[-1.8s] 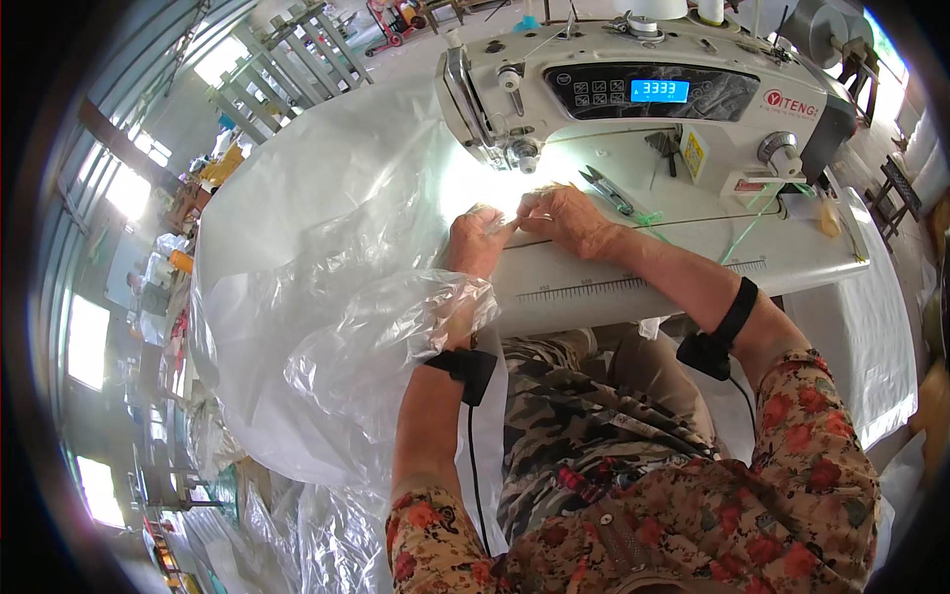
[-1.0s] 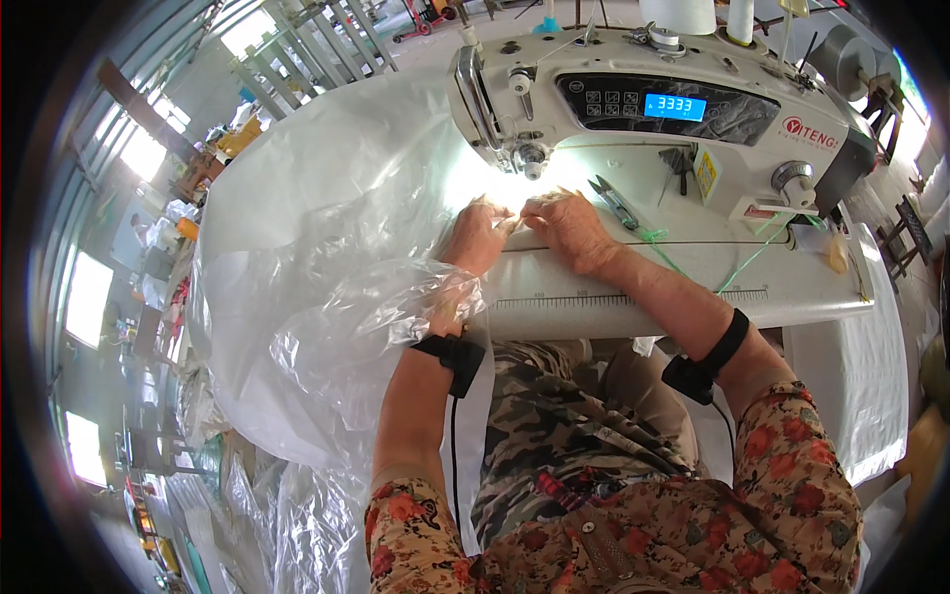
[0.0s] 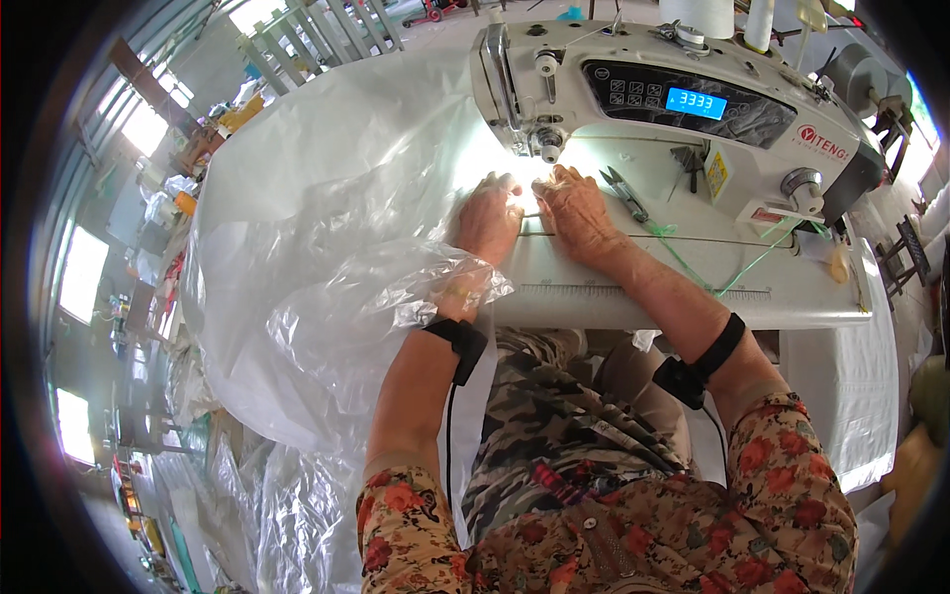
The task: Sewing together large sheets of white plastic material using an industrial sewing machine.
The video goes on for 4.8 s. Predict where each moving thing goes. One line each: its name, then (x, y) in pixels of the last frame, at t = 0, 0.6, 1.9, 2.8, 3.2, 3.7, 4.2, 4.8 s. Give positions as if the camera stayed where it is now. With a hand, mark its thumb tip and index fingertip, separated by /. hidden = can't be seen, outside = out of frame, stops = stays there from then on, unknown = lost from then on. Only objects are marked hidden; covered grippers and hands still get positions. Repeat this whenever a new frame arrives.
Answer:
large white plastic sheet with clear liner: (330, 264) (340, 254) (343, 274) (364, 285) (392, 270) (331, 337) (346, 340) (383, 364)
left hand: (519, 205)/(513, 197) (509, 222)/(516, 213) (511, 210)/(511, 217) (279, 234)/(239, 246) (303, 261)/(294, 263) (158, 425)/(145, 419) (205, 386)/(198, 387) (371, 290)/(352, 268)
right hand: (548, 208)/(540, 192) (560, 222)/(559, 222) (561, 218)/(559, 215) (576, 214)/(570, 202) (565, 207)/(567, 197) (561, 226)/(568, 219) (468, 395)/(464, 384) (517, 429)/(519, 429)

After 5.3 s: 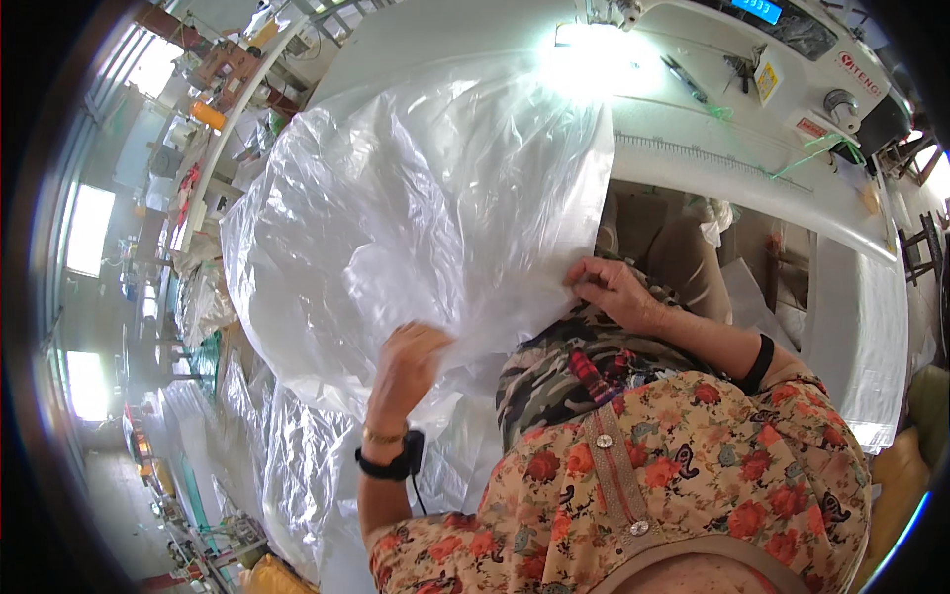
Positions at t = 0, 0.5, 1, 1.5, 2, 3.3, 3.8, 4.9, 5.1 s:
large white plastic sheet with clear liner: (416, 238) (424, 244) (432, 231) (435, 223) (407, 234) (403, 254) (408, 259) (436, 214) (430, 183)
left hand: (436, 348)/(444, 344) (406, 452)/(401, 450) (546, 284)/(540, 282) (569, 298)/(563, 299) (536, 299)/(533, 303) (535, 344)/(533, 284) (540, 358)/(545, 292) (584, 295)/(590, 283) (577, 242)/(577, 240)
right hand: (579, 290)/(570, 285) (574, 295)/(565, 266) (564, 290)/(565, 259) (569, 318)/(572, 312) (554, 354)/(541, 328) (589, 71)/(586, 75) (589, 73)/(594, 72) (590, 107)/(605, 94) (583, 111)/(600, 96)

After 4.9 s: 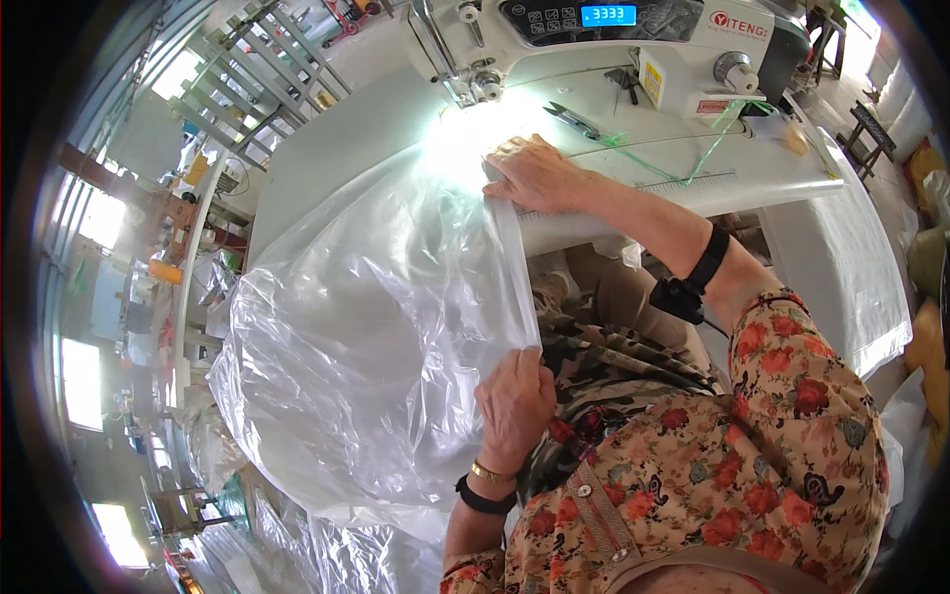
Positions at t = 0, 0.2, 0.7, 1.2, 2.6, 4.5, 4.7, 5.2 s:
large white plastic sheet with clear liner: (386, 342) (371, 317) (338, 304) (350, 329) (374, 313) (370, 380) stops
left hand: (535, 367)/(536, 356) (511, 326)/(510, 325) (471, 201)/(465, 207) (364, 267)/(342, 254) (363, 234)/(343, 221) (497, 404)/(500, 399) (504, 404)/(505, 399) (514, 404)/(506, 404)
right hand: (486, 190)/(497, 169) (481, 197)/(494, 173) (485, 190)/(480, 173) (486, 173)/(480, 159) (511, 421)/(509, 431) (501, 376)/(505, 385) (519, 421)/(524, 421) (528, 449)/(517, 440)

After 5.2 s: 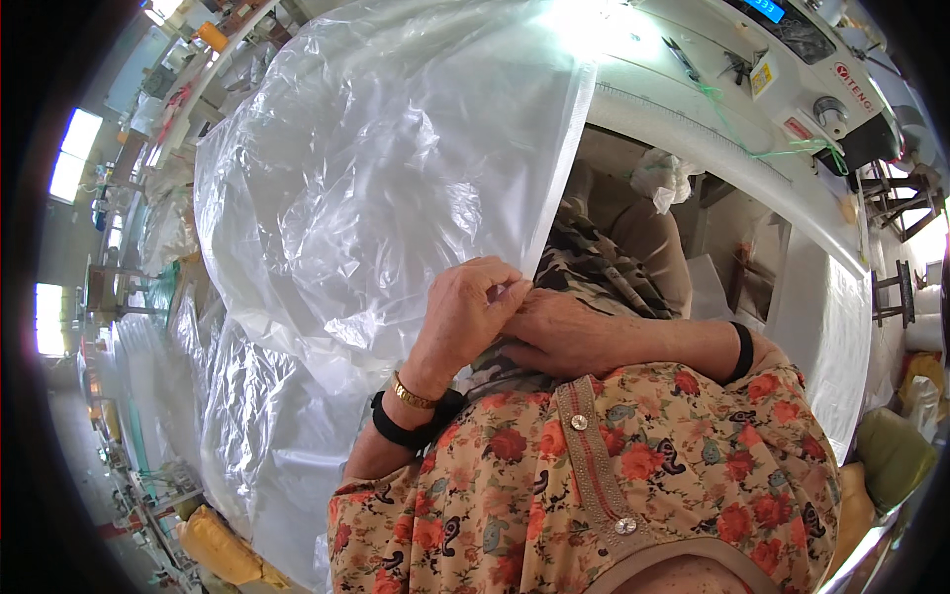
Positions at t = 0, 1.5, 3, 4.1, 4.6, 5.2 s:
large white plastic sheet with clear liner: (386, 186) (431, 113) (436, 109) (449, 153) (440, 157) (442, 141)
left hand: (526, 287)/(515, 285) (537, 276)/(536, 273) (545, 233)/(517, 178) (537, 269)/(531, 253) (542, 277)/(533, 278) (511, 221)/(509, 228)
right hand: (508, 347)/(500, 332) (575, 70)/(591, 59) (605, 107)/(619, 72) (570, 258)/(554, 262) (557, 265)/(545, 265) (552, 268)/(539, 260)

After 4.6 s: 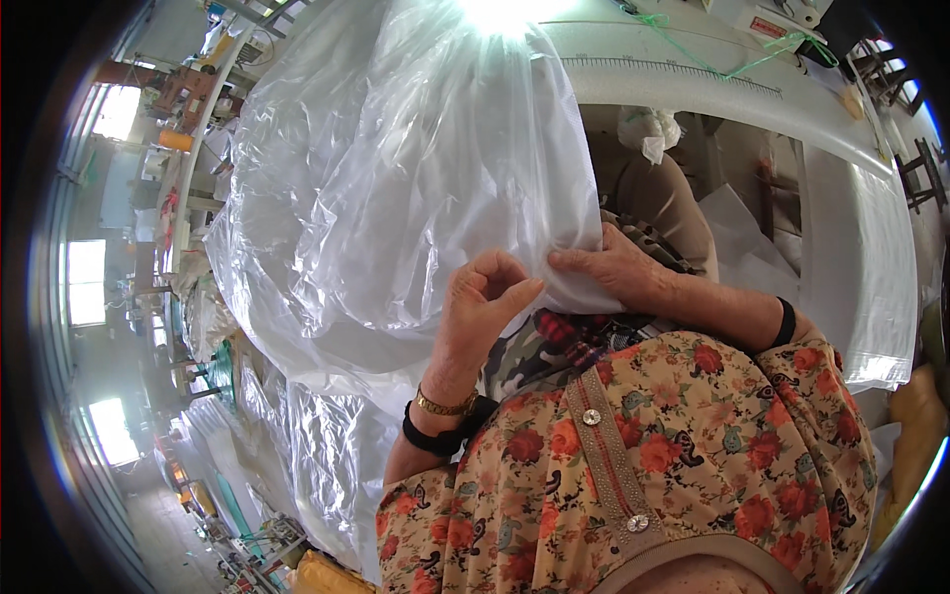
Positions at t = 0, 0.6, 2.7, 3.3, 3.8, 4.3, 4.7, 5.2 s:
large white plastic sheet with clear liner: (401, 193) (395, 179) (363, 199) (361, 174) (375, 139) (358, 125) (356, 125) (371, 138)
left hand: (537, 278)/(529, 280) (484, 236)/(487, 241) (534, 268)/(533, 262) (525, 277)/(530, 243) (530, 218)/(539, 212) (529, 83)/(521, 96) (543, 49)/(534, 31) (464, 247)/(459, 222)
right hand: (554, 257)/(546, 257) (549, 262)/(538, 254) (548, 35)/(526, 31) (529, 39)/(520, 28) (529, 45)/(542, 27) (529, 43)/(542, 29) (530, 37)/(536, 27) (550, 77)/(547, 51)

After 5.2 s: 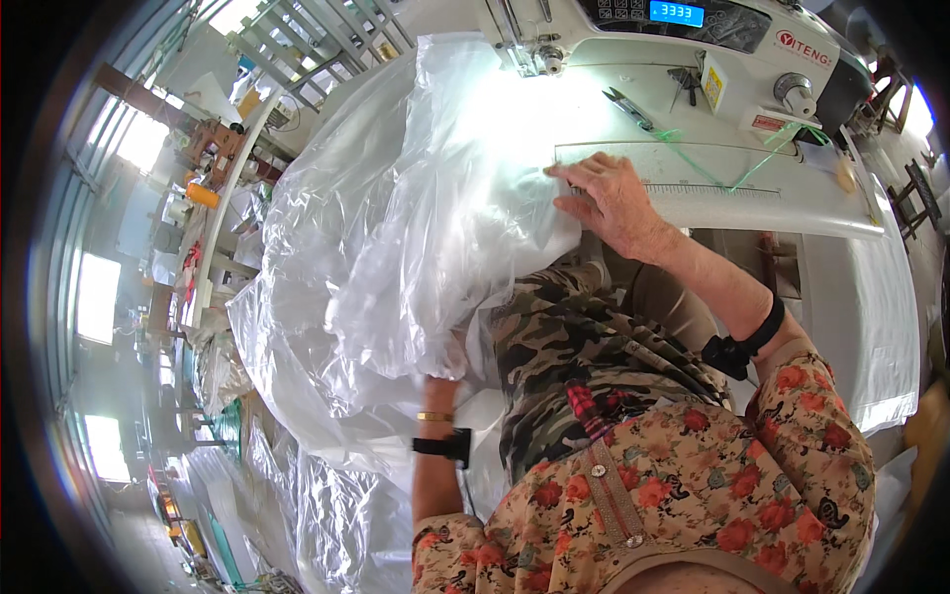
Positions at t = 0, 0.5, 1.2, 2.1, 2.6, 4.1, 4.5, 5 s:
large white plastic sheet with clear liner: (398, 245) (392, 237) (398, 254) (380, 260) (375, 258) (382, 253) (382, 255) (383, 264)
left hand: (482, 346)/(478, 322) (453, 361)/(457, 347) (462, 227)/(449, 194) (527, 178)/(525, 164) (509, 157)/(501, 155) (528, 148)/(519, 148) (538, 169)/(536, 165) (545, 178)/(543, 173)
right hand: (562, 197)/(559, 170) (564, 238)/(552, 224) (590, 253)/(582, 247) (544, 149)/(535, 142) (530, 164)/(550, 161) (547, 156)/(550, 147) (559, 151)/(555, 138) (577, 220)/(579, 176)

